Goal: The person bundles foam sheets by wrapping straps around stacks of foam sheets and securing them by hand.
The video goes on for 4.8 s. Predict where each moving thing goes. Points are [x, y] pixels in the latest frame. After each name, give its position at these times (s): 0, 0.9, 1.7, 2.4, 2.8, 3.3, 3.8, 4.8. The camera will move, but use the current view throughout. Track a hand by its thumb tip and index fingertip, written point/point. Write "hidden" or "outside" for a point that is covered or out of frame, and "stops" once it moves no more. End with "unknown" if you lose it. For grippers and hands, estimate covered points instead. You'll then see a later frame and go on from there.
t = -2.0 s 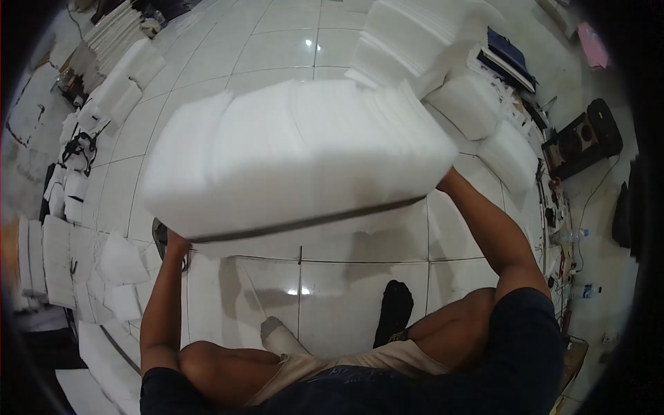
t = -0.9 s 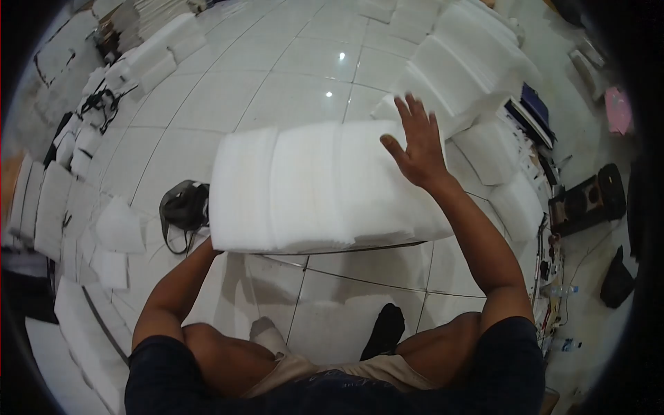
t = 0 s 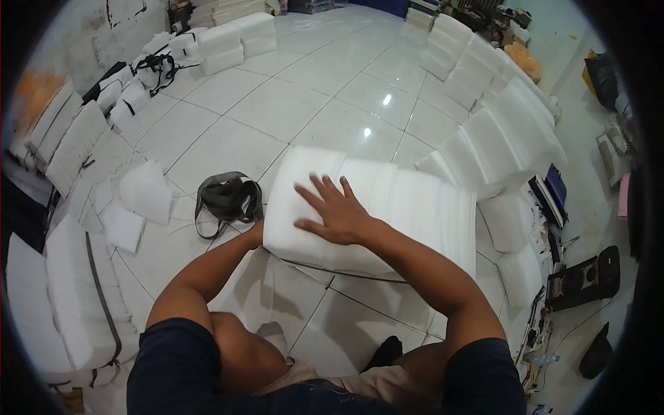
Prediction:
white foam sheet stack: [373, 213] [375, 215] [448, 182] [428, 182] [418, 178] [417, 178] [421, 160] [433, 169]
short gray strap: [332, 272] [354, 271] [473, 88] [421, 89] [410, 101] [411, 98] [388, 79] [455, 121]
left hand: [289, 229]/[296, 224] [284, 217]/[289, 211] [453, 83]/[449, 76] [414, 102]/[402, 102] [406, 108]/[393, 99] [412, 87]/[403, 100] [391, 75]/[386, 90] [395, 99]/[389, 108]
right hand: [299, 225]/[303, 180] [471, 213]/[452, 219] [513, 151]/[511, 155] [433, 99]/[430, 73] [411, 94]/[412, 96] [413, 111]/[423, 101] [410, 76]/[414, 65] [427, 104]/[425, 103]

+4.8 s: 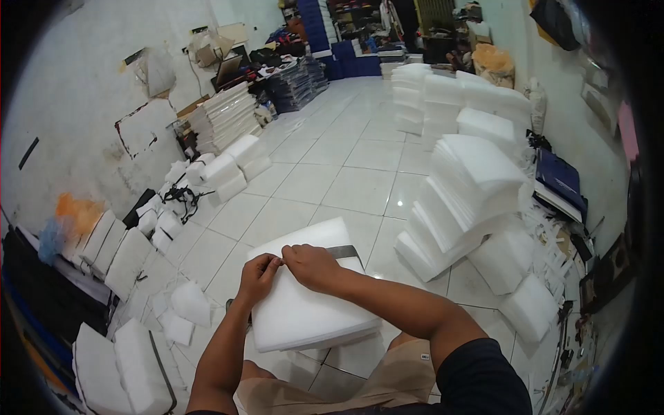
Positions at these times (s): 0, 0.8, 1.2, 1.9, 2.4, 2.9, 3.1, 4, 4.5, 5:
white foam sheet stack: [311, 296] [292, 301] [292, 306] [308, 362] [307, 325] [304, 320] [303, 326] [307, 325] [293, 324] [316, 323]
short gray strap: [332, 252] [278, 269] [277, 282] [299, 340] [296, 286] [283, 288] [287, 288] [285, 302] [272, 301] [301, 305]
left hand: [277, 260]/[281, 263] [268, 273]/[265, 273] [256, 287]/[251, 287] [297, 319]/[306, 324] [299, 297]/[304, 292] [279, 288]/[280, 285] [283, 295]/[280, 293] [263, 300]/[262, 303] [258, 300]/[260, 300] [204, 277]/[205, 274]
right hand: [289, 262]/[292, 259] [285, 268]/[293, 264] [299, 279]/[308, 277] [295, 352]/[300, 350] [291, 286]/[291, 279] [286, 292]/[280, 282] [289, 295]/[290, 289] [309, 292]/[321, 290] [272, 305]/[276, 292] [292, 295]/[305, 298]

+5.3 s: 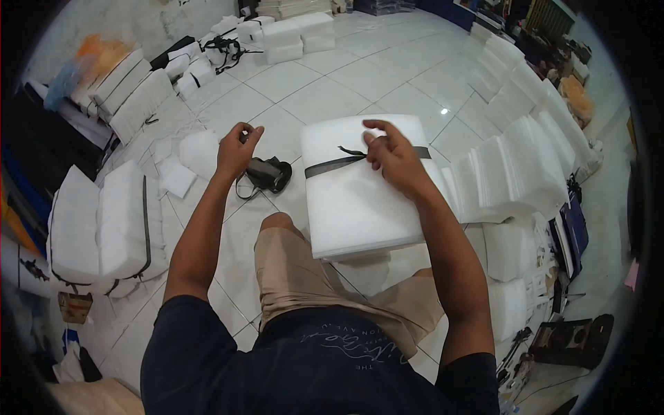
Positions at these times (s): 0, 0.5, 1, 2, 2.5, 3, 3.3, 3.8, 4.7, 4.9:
white foam sheet stack: [363, 189] [365, 197] [352, 194] [378, 189] [382, 89] [133, 97] [92, 196] [105, 207] [102, 188] [102, 188]
short gray strap: [355, 157] [363, 168] [375, 167] [405, 160] [286, 103] [106, 195] [63, 236] [69, 209] hidden hidden
long gray strap with tangled coil: [265, 174] [267, 177] [277, 180] [304, 243] [306, 213] [309, 219] [304, 214] [301, 209] [373, 207] [359, 218]
left hand: [261, 130]/[254, 136] [342, 187]/[337, 171] [265, 212]/[268, 202] [380, 162]/[378, 164] outside unknown
right hand: [371, 134]/[367, 137] [387, 171]/[398, 165] [373, 200]/[379, 166] [364, 281]/[370, 279] [359, 280]/[367, 284] [365, 273]/[370, 279] [364, 269]/[370, 276] [360, 243]/[367, 246] [475, 247]/[472, 247] [456, 252]/[452, 252]

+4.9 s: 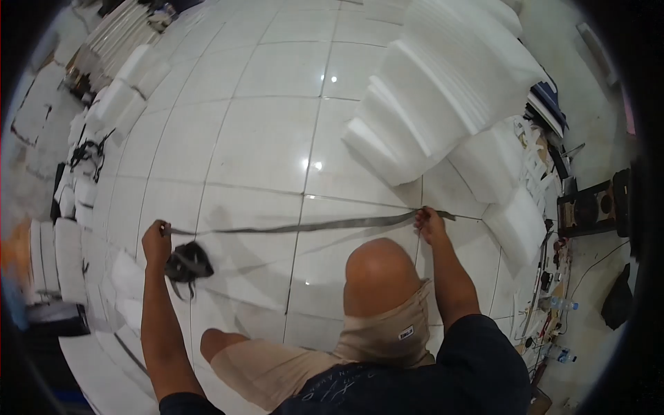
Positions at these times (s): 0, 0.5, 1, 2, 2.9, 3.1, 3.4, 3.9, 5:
long gray strap with tangled coil: [301, 227] [299, 257] stops
white foam sheet stack: [436, 93] [436, 93] [450, 95] [317, 68] [293, 140] [283, 129] [286, 121] [293, 137] [286, 151]
left hand: [167, 226]/[166, 226] outside [529, 58]/[492, 36] [178, 49]/[174, 32] [209, 159]/[223, 158] [179, 153]/[194, 145] [175, 170]/[187, 164] [208, 177]/[214, 175] [197, 181]/[203, 178]
right hand: [426, 206]/[422, 210] [466, 200]/[469, 208] [437, 159]/[409, 164] [421, 153]/[404, 154] [380, 110]/[377, 129] [404, 107]/[387, 114] [405, 132]/[401, 117] [390, 146]/[391, 134] [386, 102]/[377, 119]

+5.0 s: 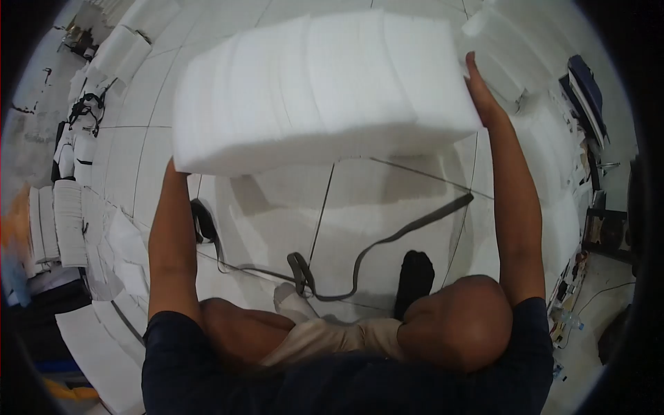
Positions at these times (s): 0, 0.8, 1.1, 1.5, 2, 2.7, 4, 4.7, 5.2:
long gray strap with tangled coil: [316, 295] [316, 295] [316, 295] [316, 295] [316, 295] [316, 295] [316, 295] [316, 295] [232, 178]
white foam sheet stack: [324, 93] [317, 131] [274, 154] [208, 274] [258, 263] [234, 158] [420, 143] [368, 99] [368, 94]
left hand: [202, 127]/[211, 124] [186, 131]/[196, 130] [87, 161]/[100, 150] [60, 253]/[64, 242] [179, 239]/[165, 224] [220, 212]/[188, 192] unknown
right hand: [466, 55]/[443, 73] [471, 91]/[450, 91] [460, 114]/[423, 109] [362, 250]/[342, 261] [457, 241]/[437, 273] [361, 167]/[341, 175] unknown

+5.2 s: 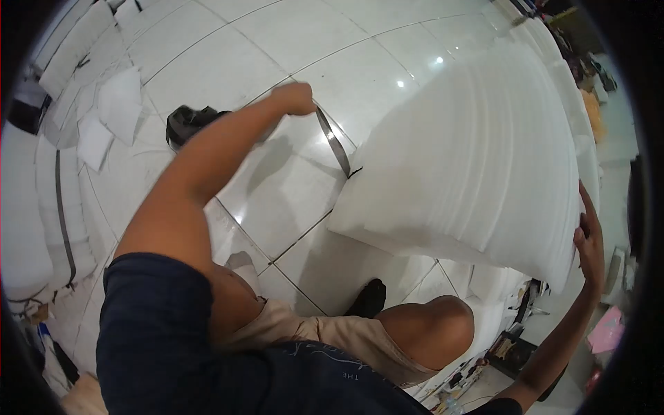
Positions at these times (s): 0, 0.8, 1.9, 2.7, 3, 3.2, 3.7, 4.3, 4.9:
long gray strap with tangled coil: [327, 133] [328, 59] [396, 65] [461, 135] [476, 121] [478, 118] [431, 71] [379, 112] [382, 90]
white foam sheet stack: [467, 166] [517, 186] [502, 178] [482, 141] [508, 147] [512, 150] [536, 160] [507, 169] [527, 159]
left hand: [308, 105]/[300, 106] [577, 92]/[514, 83] [505, 36]/[506, 19] [513, 29]/[497, 4] [549, 80]/[530, 65] [567, 112]/[540, 81] [587, 84]/[573, 69] [545, 90]/[531, 65] [548, 64]/[529, 70]
right hand: [575, 230]/[579, 186] [574, 216]/[582, 174] [597, 205]/[598, 187] [556, 109]/[551, 95] [569, 101]/[558, 99] [566, 85]/[556, 87] [602, 78]/[597, 76] [538, 75]/[529, 66] [554, 94]/[560, 86]

